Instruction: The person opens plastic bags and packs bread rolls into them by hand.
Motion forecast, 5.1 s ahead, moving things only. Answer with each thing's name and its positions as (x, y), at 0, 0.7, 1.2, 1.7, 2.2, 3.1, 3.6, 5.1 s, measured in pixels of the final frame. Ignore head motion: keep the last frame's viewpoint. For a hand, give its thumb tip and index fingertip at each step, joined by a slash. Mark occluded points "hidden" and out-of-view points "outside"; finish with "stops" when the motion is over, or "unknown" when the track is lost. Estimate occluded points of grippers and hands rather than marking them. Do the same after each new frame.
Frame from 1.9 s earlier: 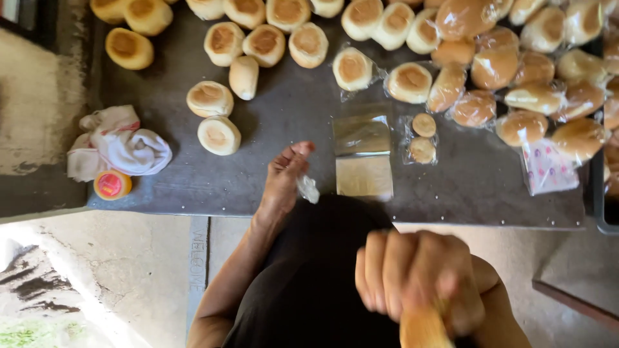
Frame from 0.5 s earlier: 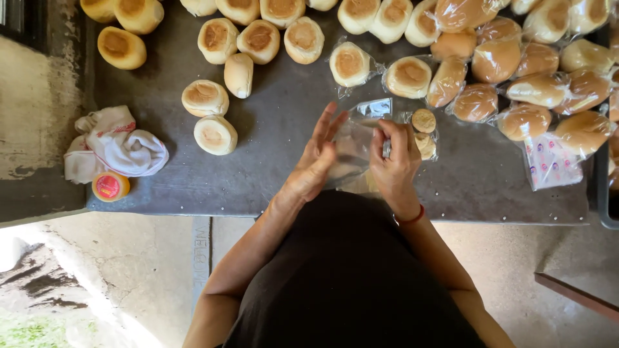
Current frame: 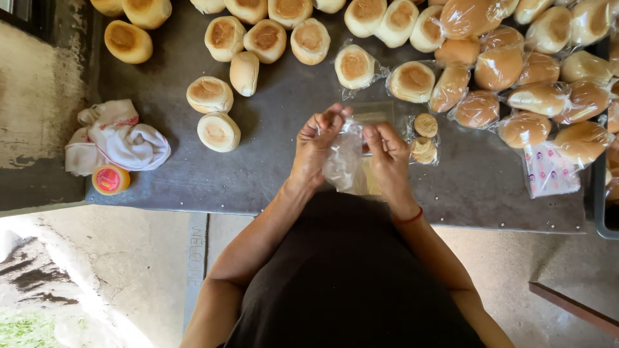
golden bread roll: (458, 51) (458, 51) (458, 51) (458, 51) (458, 51) (458, 51) (452, 42) (322, 78)
clear plastic bag: (343, 157) (362, 140) (363, 162) (360, 162) (356, 170) (333, 124) (328, 149) (291, 166)
left hand: (337, 123)/(331, 125) (351, 129)/(352, 106) (355, 131)/(355, 126) (354, 145)/(351, 142) (345, 143)/(341, 144) (338, 157)/(337, 144) (304, 164)/(316, 157) (281, 163)/(277, 146)
right hand: (369, 129)/(360, 131) (386, 117)/(381, 116) (373, 132)/(370, 128) (371, 137)/(367, 136) (360, 139)/(365, 139) (360, 122)/(362, 123) (455, 34)/(485, 37) (319, 69)/(322, 45)

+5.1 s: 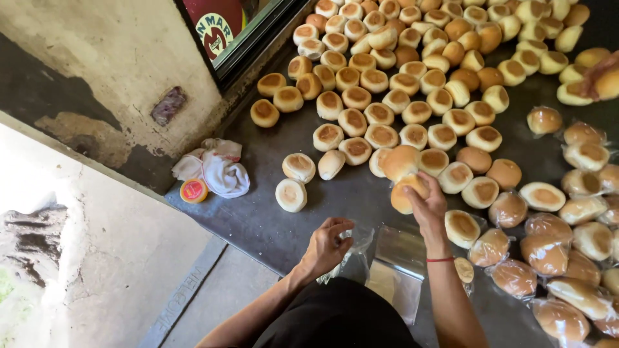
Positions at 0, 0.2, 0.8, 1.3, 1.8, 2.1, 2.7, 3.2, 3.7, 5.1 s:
golden bread roll: (408, 194) (414, 186) (390, 230) (370, 216) (391, 235) (431, 188) (409, 266) (414, 251) (411, 249) hidden
golden bread roll: (401, 162) (427, 175) (351, 206) stops
clear plastic bag: (356, 246) (361, 239) (380, 230) (366, 213) (389, 232) (427, 192) (399, 262) (398, 249) (393, 252) hidden
left hand: (350, 240)/(352, 225) (359, 230)/(360, 209) (368, 229)/(384, 204) (364, 244)/(388, 219) (383, 221)/(401, 203) (407, 217)/(407, 212) (400, 238)/(398, 236) (399, 237)/(401, 234) (394, 223)/(395, 215) (421, 249)/(414, 247)
right hand: (407, 188)/(415, 174) (429, 188)/(435, 165) (380, 239)/(386, 211) (371, 236)/(375, 222) (409, 240)/(408, 237) (439, 225)/(439, 223) (407, 231)/(407, 226) (397, 247)/(401, 233) (421, 250)/(417, 251) (453, 253)/(457, 256)

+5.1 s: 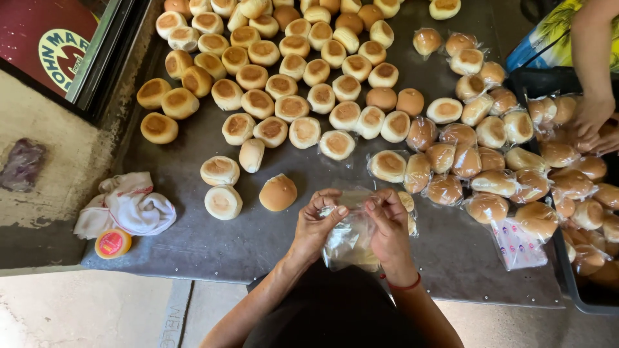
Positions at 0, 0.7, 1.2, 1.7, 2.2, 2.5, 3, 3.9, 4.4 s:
golden bread roll: (278, 192) (278, 192) (278, 192) (278, 192) (278, 192) (278, 192) (278, 192) (284, 221) (282, 244)
clear plastic bag: (348, 232) (337, 238) (333, 244) (335, 243) (337, 244) (324, 229) (301, 252) (246, 225) (256, 218)
left hand: (344, 209)/(339, 210) (328, 224)/(334, 219) (329, 226)/(329, 224) (325, 225)/(323, 226) (325, 226)/(325, 229) (324, 222)/(322, 223) (302, 242)/(300, 243) (242, 230)/(230, 215) (255, 231)/(261, 210)
right hand: (371, 202)/(375, 203) (349, 222)/(346, 217) (343, 224)/(342, 225) (348, 220)/(347, 219) (352, 215)/(352, 213) (347, 211)/(356, 206) (307, 219)/(306, 216) (284, 242)/(284, 197) (291, 264)/(271, 225)

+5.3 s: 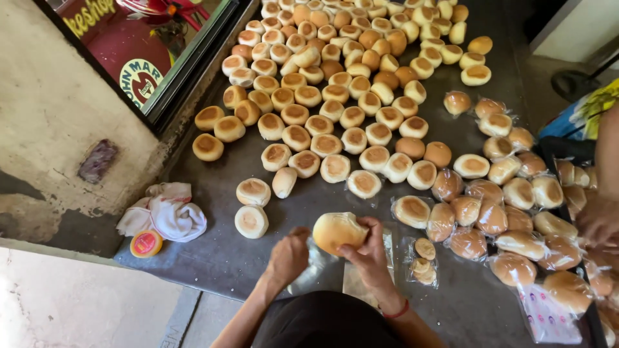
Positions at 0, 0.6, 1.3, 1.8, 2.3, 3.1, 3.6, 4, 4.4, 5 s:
golden bread roll: (339, 233) (352, 233) (349, 232) (326, 213) (343, 233) (379, 279) (361, 278) (357, 246) (362, 240) (534, 194)
clear plastic bag: (311, 263) (329, 264) (339, 228) (313, 216) (341, 236) (376, 281) (360, 277) (356, 246) (360, 242) (534, 194)
clear plastic bag: hidden hidden hidden hidden hidden (336, 277) (325, 282) (328, 274) (331, 267) (354, 253)
left hand: (300, 246)/(304, 233) (324, 254)/(330, 228) (327, 241)/(338, 213) (331, 237)/(346, 206) (339, 244)/(348, 213) (349, 242)/(353, 245) (358, 252)/(361, 260) (351, 237)/(355, 233) (348, 234)/(346, 228) (354, 227)/(352, 216)
right hand: (340, 247)/(356, 219) (365, 234)/(369, 214) (347, 250)/(345, 220) (345, 232)/(346, 213) (345, 238)/(344, 218) (383, 238)/(387, 241) (363, 243)/(359, 238) (355, 244)/(360, 236) (364, 243)/(367, 242) (375, 238)/(372, 232)

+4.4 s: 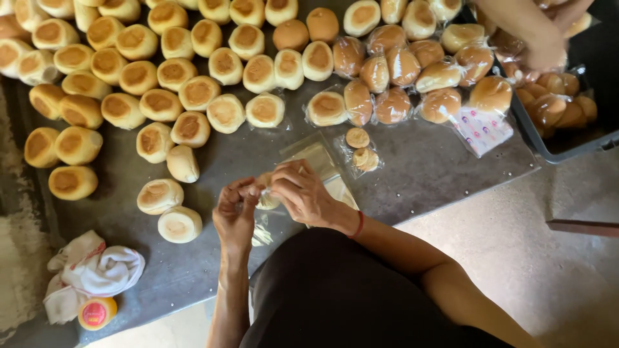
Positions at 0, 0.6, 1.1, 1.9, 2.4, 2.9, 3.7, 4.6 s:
golden bread roll: (268, 192) (406, 29) (406, 29) (406, 29) (406, 29) hidden hidden hidden
pale toasted bread roll: (225, 113) (225, 113) (225, 113) (225, 113) (225, 113) (225, 113) (208, 107) (268, 205)
clear plastic bag: (268, 194) (406, 29) (406, 29) (406, 29) (406, 29) hidden hidden hidden
clear plastic bag: (260, 232) (273, 205) (276, 191) (272, 192) (269, 192) (249, 192) (237, 238) (267, 200)
left hand: (255, 190)/(251, 183) (255, 181)/(248, 168) (247, 182)/(252, 180) (255, 190)/(258, 186) (255, 193)/(256, 198) (246, 201)/(256, 202) (222, 251)/(229, 240) (259, 215)/(253, 189)
right hand: (272, 193)/(274, 191) (279, 182)/(274, 175) (283, 181)/(298, 188) (278, 192)/(292, 196) (278, 193)/(294, 195) (263, 205)/(268, 201) (205, 132)/(182, 106) (273, 231)/(253, 200)

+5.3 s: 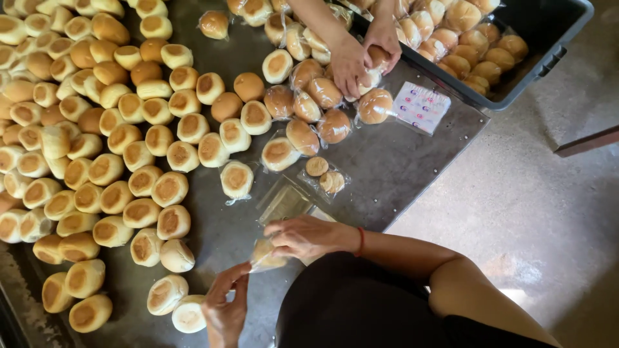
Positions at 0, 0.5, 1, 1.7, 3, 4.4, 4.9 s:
pale toasted bread roll: (268, 253) (259, 297) (260, 293) (247, 278) hidden hidden hidden
clear plastic bag: (266, 255) (262, 302) (273, 282) (264, 272) hidden hidden hidden
clear plastic bag: hidden hidden hidden hidden (303, 208) (266, 223) (275, 240)
bitten round biscuit: (332, 181) (332, 181) (332, 181) (332, 181) (330, 265) hidden hidden
left hand: (247, 273)/(245, 260) (234, 267)/(236, 265) (263, 267)/(265, 258) (254, 266)/(257, 263) (296, 197)/(282, 183) (243, 228)/(238, 219) (215, 230)/(222, 219)
right hand: (276, 261)/(278, 250) (266, 255)/(270, 259) (261, 259)/(253, 257) (262, 267)/(251, 253) (328, 237)/(327, 225) (249, 210)/(256, 209) (227, 262)/(218, 254)

